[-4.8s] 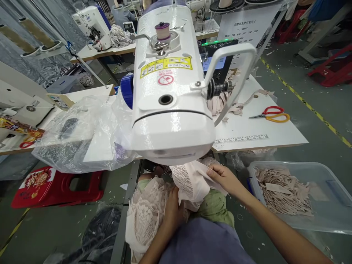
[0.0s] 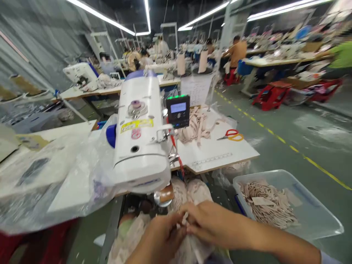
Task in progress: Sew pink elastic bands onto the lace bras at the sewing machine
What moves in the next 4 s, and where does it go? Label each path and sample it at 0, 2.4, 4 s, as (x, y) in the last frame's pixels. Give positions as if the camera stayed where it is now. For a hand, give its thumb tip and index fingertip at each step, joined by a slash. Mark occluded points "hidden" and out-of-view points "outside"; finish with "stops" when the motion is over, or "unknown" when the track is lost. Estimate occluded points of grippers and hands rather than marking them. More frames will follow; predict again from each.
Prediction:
pale pink lace bra: (186, 246) (181, 198) (176, 213)
left hand: (183, 230)/(184, 235) (143, 196)/(146, 193) (176, 237)/(161, 213)
right hand: (190, 232)/(181, 220) (198, 177)/(197, 178) (177, 189)/(189, 197)

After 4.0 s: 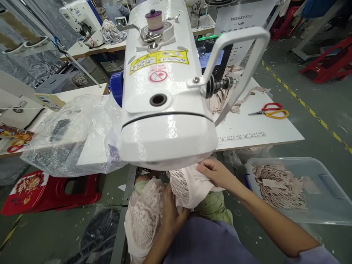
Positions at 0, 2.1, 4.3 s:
pale pink lace bra: (190, 185) (210, 173) (210, 173)
pale pink lace bra: hidden (168, 224) (198, 187)
left hand: (187, 203)/(174, 181) (151, 218)/(151, 214) (162, 169)/(163, 168)
right hand: (195, 165)/(207, 174) outside (216, 186)/(212, 193)

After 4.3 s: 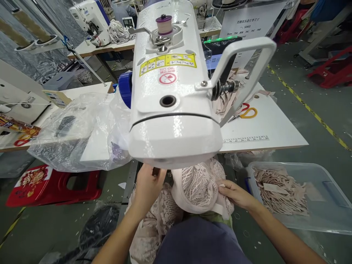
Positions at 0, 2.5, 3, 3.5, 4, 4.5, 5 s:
pale pink lace bra: (199, 187) (183, 223) stops
thread snips on a red ribbon: hidden hidden hidden (269, 183) (194, 194) (204, 189) (207, 190)
left hand: (164, 168)/(165, 168) (195, 190)/(208, 181) (181, 178)/(185, 179) (182, 170)/(184, 171) (181, 174)/(183, 177) (171, 166)/(169, 177) (171, 161)/(168, 174)
right hand: (217, 187)/(212, 194) (203, 183)/(206, 187) (228, 140)/(222, 140) (270, 170)/(260, 167) (194, 175)/(183, 192) (207, 173)/(193, 184) (202, 178)/(197, 184)

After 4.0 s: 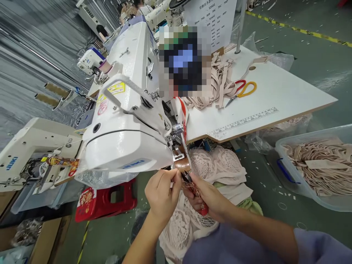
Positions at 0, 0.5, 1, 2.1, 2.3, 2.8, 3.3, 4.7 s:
thread snips on a red ribbon: (193, 189) (202, 182) (206, 182) (246, 168) (214, 185) (198, 186) hidden hidden
left hand: (177, 173)/(179, 175) (167, 167)/(168, 177) (168, 163)/(167, 175) (186, 179)/(188, 178) (181, 170)/(182, 174) (186, 174)/(187, 181) (173, 163)/(176, 176) (175, 162)/(173, 173)
right hand: (187, 171)/(185, 189) (199, 166)/(193, 180) (197, 172)/(199, 179) (226, 169)/(235, 175) (207, 165)/(204, 180) (195, 172)/(195, 184) (238, 164)/(238, 158) (182, 159)/(173, 158)

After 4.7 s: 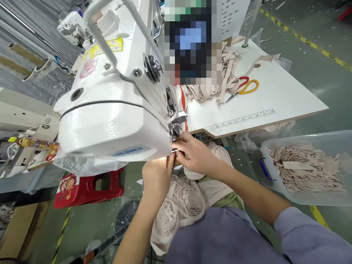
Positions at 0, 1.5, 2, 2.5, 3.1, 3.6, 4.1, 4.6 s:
pale pink lace bra: (179, 209) hidden hidden (203, 194) (185, 178) (187, 180) (192, 175) (203, 176)
right hand: (178, 151)/(168, 150) (193, 60)/(198, 50) (195, 108)/(196, 94) (190, 177)/(199, 178) (182, 152)/(190, 157) (184, 157)/(187, 156) (202, 180)/(201, 180) (212, 190)/(218, 200)

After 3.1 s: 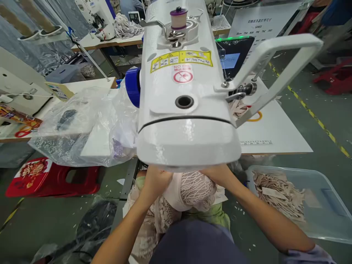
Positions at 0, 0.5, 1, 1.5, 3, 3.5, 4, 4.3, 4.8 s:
pale pink lace bra: (190, 191) (189, 193) (193, 188) (206, 191) (196, 189) (190, 184) (196, 179) (193, 185) (190, 192)
left hand: (176, 164)/(175, 170) (170, 167)/(169, 172) (170, 166)/(170, 171) (194, 210)/(197, 198) (160, 154)/(161, 153) (163, 149)/(160, 147) (163, 156)/(165, 155) (207, 224)/(211, 206) (174, 165)/(176, 167)
right hand: (190, 163)/(195, 169) (191, 168)/(190, 167) (202, 194)/(198, 194) (219, 209)/(220, 219) unknown

